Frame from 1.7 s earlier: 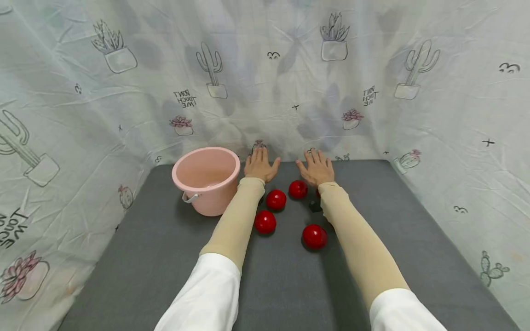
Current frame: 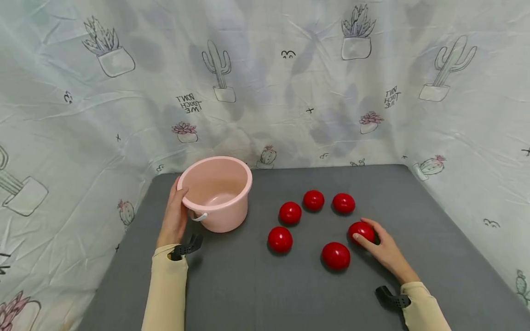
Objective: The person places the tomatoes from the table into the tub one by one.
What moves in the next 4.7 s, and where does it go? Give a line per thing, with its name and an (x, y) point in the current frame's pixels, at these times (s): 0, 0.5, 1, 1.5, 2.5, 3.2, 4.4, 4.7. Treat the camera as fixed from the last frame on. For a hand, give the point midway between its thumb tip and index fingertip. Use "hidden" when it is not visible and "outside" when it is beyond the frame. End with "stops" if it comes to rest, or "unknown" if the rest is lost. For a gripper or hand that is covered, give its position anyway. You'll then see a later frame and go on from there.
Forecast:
red tomato: (361, 233) (388, 218) (365, 170) (332, 132) (249, 119) (216, 152) (213, 171) (213, 172)
right hand: (360, 227) (388, 208) (368, 157) (333, 118) (245, 104) (204, 146) (200, 173) (200, 174)

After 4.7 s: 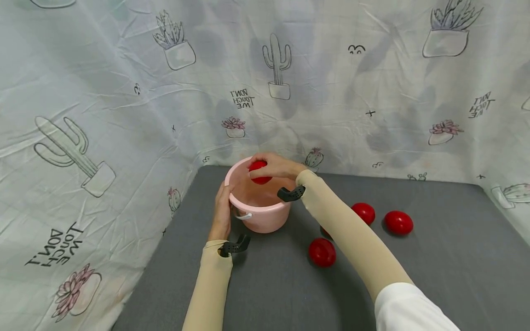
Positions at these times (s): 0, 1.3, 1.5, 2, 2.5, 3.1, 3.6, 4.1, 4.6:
red tomato: (385, 285) (385, 285) (385, 285) (385, 285) (385, 285) (388, 281) (394, 275) (396, 262) (391, 215)
right hand: (246, 172) (244, 169) (251, 161) (335, 199) (388, 259) (375, 275) (380, 270) (386, 255) (381, 205)

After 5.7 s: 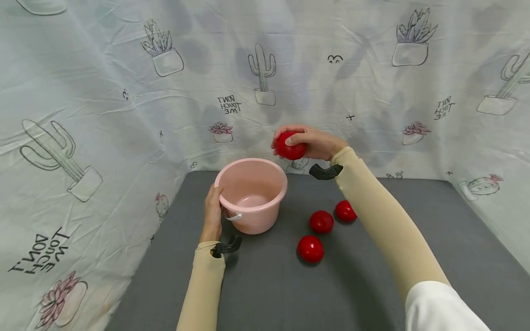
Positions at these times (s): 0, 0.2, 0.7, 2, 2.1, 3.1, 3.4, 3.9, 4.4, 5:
red tomato: (291, 144) (270, 136) (252, 143) (248, 170) (248, 171) (249, 181) (252, 192) stops
right hand: (279, 139) (258, 130) (240, 136) (233, 170) (233, 172) (234, 183) (231, 181) (229, 179) (238, 168) (330, 144)

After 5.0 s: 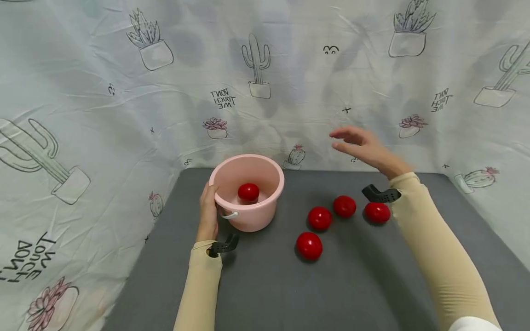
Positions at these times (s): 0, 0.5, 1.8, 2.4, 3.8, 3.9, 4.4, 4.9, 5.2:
red tomato: (377, 212) (377, 212) (377, 209) (387, 205) (389, 202) (387, 199) (377, 175) (349, 155) (327, 148)
right hand: (330, 141) (395, 178) (366, 202) (381, 195) (381, 193) (380, 190) (368, 165) (339, 144) (317, 134)

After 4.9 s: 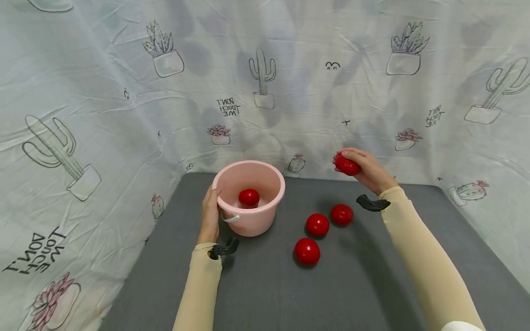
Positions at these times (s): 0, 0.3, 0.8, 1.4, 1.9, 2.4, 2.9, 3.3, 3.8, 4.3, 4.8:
red tomato: (347, 164) (326, 156) (290, 147) (261, 146) (249, 159) (244, 172) (246, 183) (247, 184) (237, 206) stops
right hand: (338, 153) (318, 143) (280, 134) (249, 133) (236, 148) (229, 167) (230, 185) (230, 186) (224, 181) (227, 170) (255, 154)

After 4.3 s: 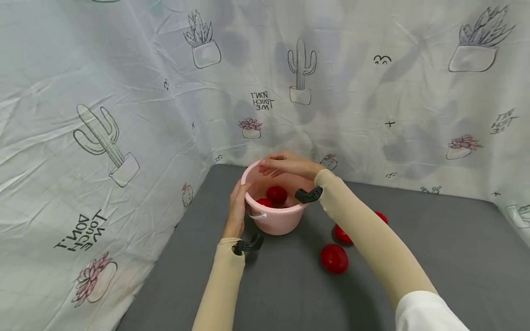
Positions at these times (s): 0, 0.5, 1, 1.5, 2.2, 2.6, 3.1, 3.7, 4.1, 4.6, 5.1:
red tomato: (383, 217) (383, 217) (383, 217) (383, 217) (383, 217) (383, 217) (382, 220) (384, 222) (399, 220) stops
right hand: (259, 166) (290, 151) (377, 158) (397, 186) (392, 201) (384, 203) (374, 207) (368, 214) (383, 211) (389, 208) (388, 209)

